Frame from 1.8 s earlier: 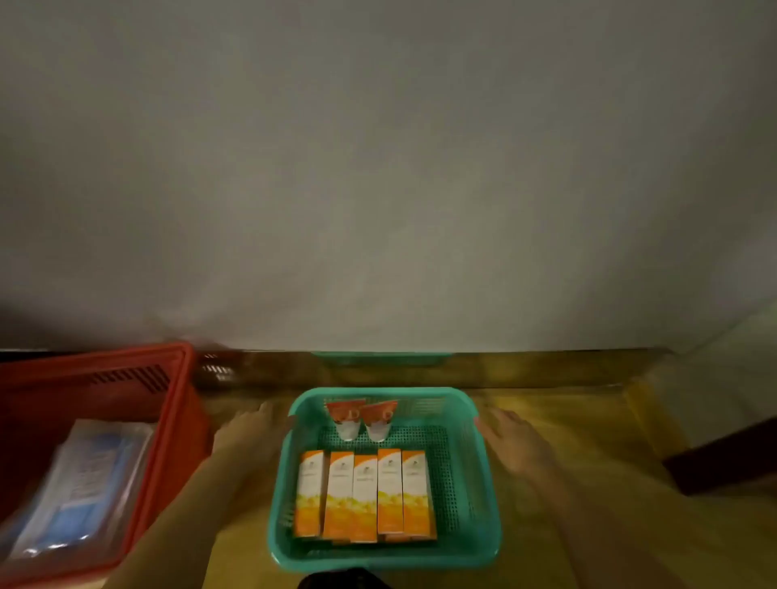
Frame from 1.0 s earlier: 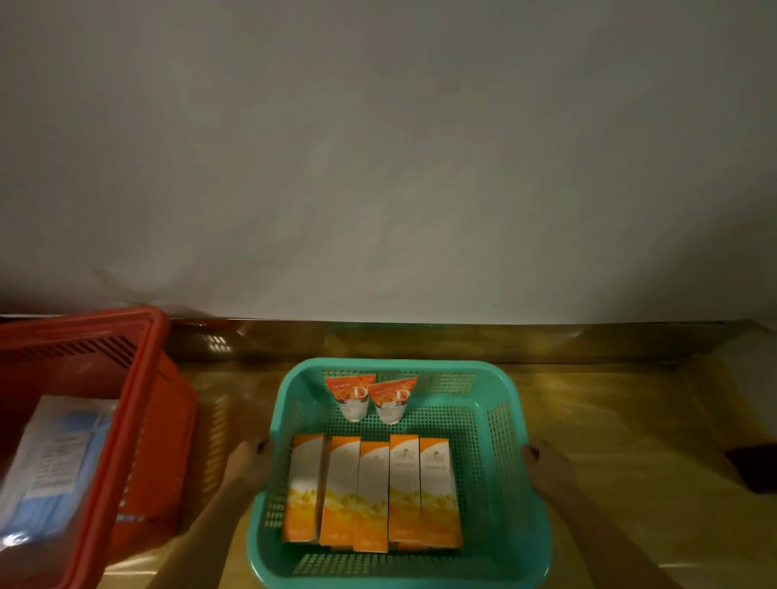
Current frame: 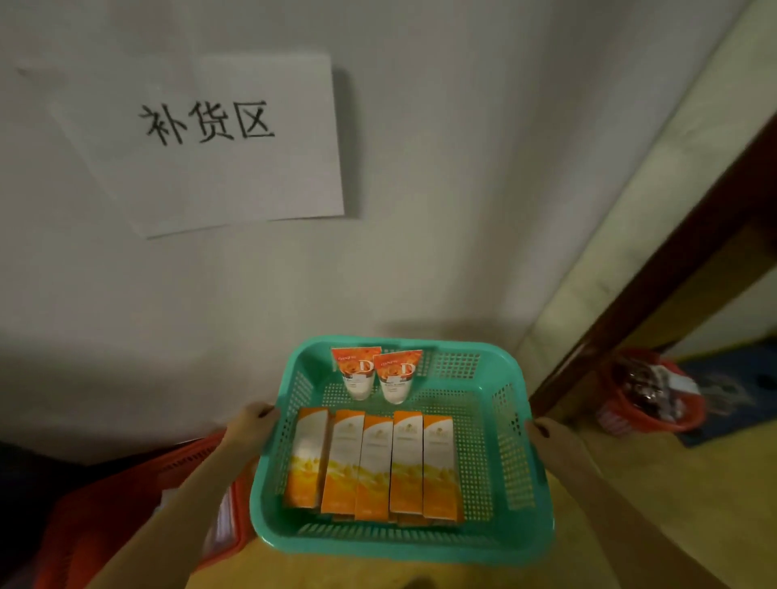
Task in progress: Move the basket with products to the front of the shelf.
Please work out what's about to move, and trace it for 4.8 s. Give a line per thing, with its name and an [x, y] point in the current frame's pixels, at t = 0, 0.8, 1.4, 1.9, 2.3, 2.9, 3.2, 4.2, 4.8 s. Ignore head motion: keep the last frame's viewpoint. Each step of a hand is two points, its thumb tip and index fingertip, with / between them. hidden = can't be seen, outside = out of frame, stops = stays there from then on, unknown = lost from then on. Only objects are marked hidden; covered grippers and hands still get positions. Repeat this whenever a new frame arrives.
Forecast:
green plastic basket: [402, 448] outside hidden hidden hidden hidden hidden hidden hidden
left hand: [277, 410]/[280, 426] outside unknown
right hand: [524, 416]/[521, 429] outside unknown

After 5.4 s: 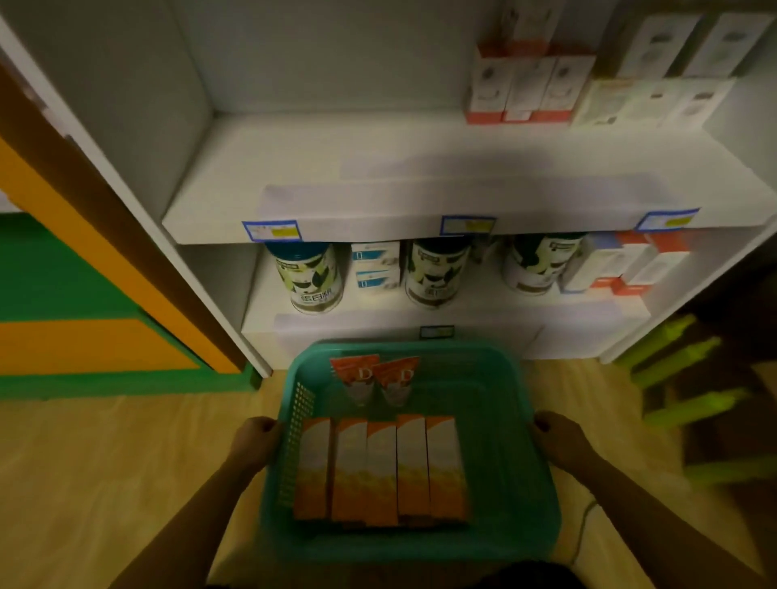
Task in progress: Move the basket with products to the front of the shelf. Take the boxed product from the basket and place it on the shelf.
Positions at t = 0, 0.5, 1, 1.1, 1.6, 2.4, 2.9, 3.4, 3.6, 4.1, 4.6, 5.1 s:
orange and white box: [313, 469] [313, 469] [313, 469] [313, 469] [326, 457] [216, 339] outside outside outside outside outside outside
orange and white box: [350, 470] [350, 470] [350, 470] [350, 470] [350, 456] [310, 392] outside outside outside outside outside outside
left hand: [282, 419]/[286, 434] [304, 418]/[309, 430] [339, 440]/[343, 401] [334, 452]/[344, 398] [338, 451]/[349, 394] [254, 309]/[252, 261] unknown
right hand: [529, 418]/[529, 420] [509, 430]/[509, 423] [391, 446]/[394, 413] [368, 458]/[373, 410] [368, 463]/[369, 410] [337, 346]/[353, 314] outside unknown

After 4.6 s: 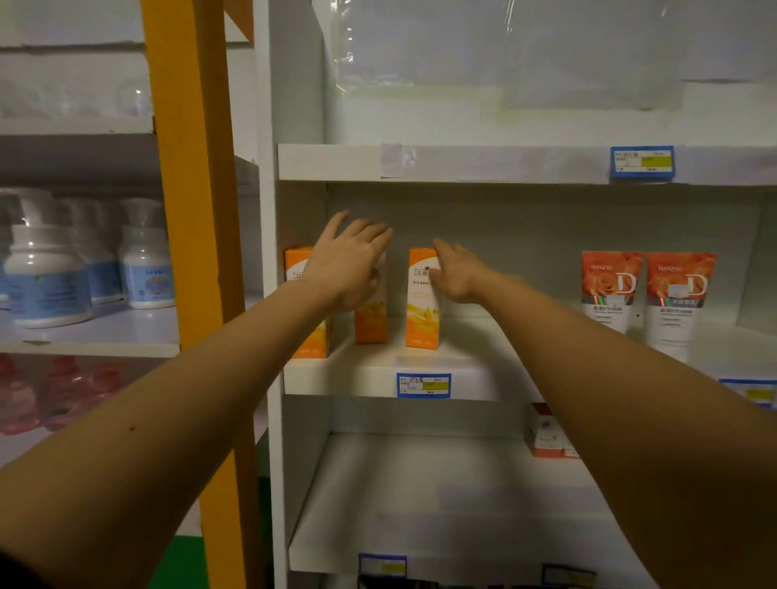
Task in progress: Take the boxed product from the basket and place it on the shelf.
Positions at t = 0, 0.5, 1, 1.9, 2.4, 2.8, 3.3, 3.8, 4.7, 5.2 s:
orange and white box: outside outside outside outside outside outside [570, 374] [544, 300] [505, 303] [502, 298]
orange and white box: hidden hidden outside outside outside outside [468, 344] [468, 303] [460, 301] [457, 296]
left hand: [379, 262]/[395, 219] [412, 418]/[413, 402] outside outside outside outside [505, 310]/[475, 285] [482, 255]/[481, 247] [467, 274]/[475, 241] [468, 319]/[482, 288]
right hand: [427, 269]/[436, 233] [494, 405]/[480, 382] outside outside outside outside [599, 342]/[581, 300] [562, 269]/[561, 242] [523, 274]/[524, 245] [557, 329]/[543, 299]

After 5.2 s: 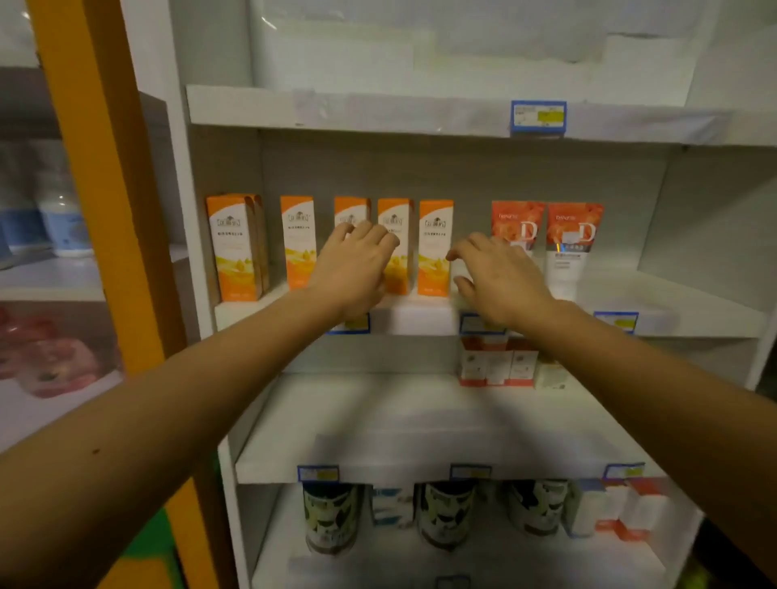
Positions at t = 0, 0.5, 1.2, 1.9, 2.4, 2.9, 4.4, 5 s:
orange and white box: outside outside outside outside outside outside [363, 251] [355, 248]
orange and white box: outside outside outside outside outside outside [308, 252] [308, 251]
left hand: [378, 264]/[394, 235] [368, 567]/[368, 553] outside outside outside outside/[359, 562] [301, 219]/[312, 184] [303, 225]/[315, 194]
right hand: [454, 271]/[447, 246] [450, 583]/[443, 561] outside outside unknown

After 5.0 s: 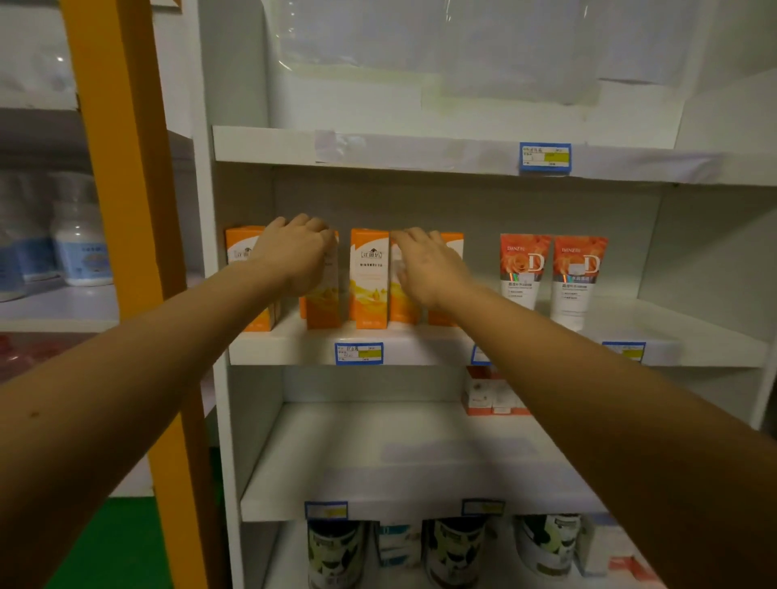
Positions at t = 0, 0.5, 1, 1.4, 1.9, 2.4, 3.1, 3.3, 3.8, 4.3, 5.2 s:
orange and white box: outside outside outside outside outside outside outside outside [480, 423] [455, 287] [440, 285]
orange and white box: outside outside outside outside outside outside outside outside [370, 393] [401, 284] [406, 284]
left hand: [321, 257]/[332, 226] [382, 490]/[386, 467] outside outside outside outside outside outside [383, 378]/[374, 335] [410, 261]/[403, 233] [414, 250]/[413, 225]
right hand: [397, 269]/[392, 227] [448, 493]/[440, 459] outside outside outside outside outside outside [484, 401]/[481, 359] [461, 261]/[464, 231] [449, 258]/[448, 227]

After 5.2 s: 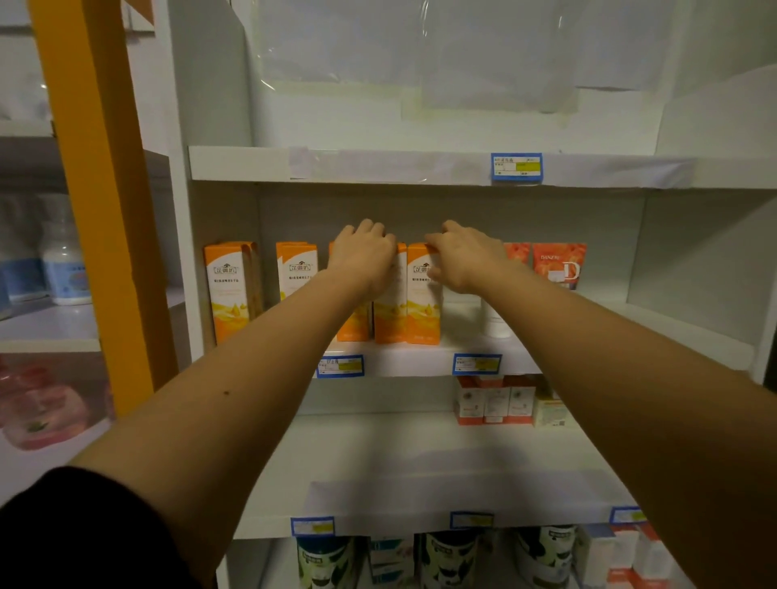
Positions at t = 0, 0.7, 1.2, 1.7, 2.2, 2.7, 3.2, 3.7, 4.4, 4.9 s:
orange and white box: outside outside outside outside outside outside outside [371, 528] [385, 298] [419, 282]
orange and white box: outside outside outside outside outside outside outside [517, 572] [490, 298] [469, 282]
left hand: [390, 261]/[390, 236] [390, 458]/[393, 419] outside outside outside outside outside [386, 468]/[387, 417] [391, 273]/[387, 244] [426, 260]/[421, 231]
right hand: [424, 268]/[425, 237] [477, 478]/[467, 435] outside outside outside outside outside [492, 493]/[492, 444] [484, 280]/[485, 244] [467, 264]/[472, 241]

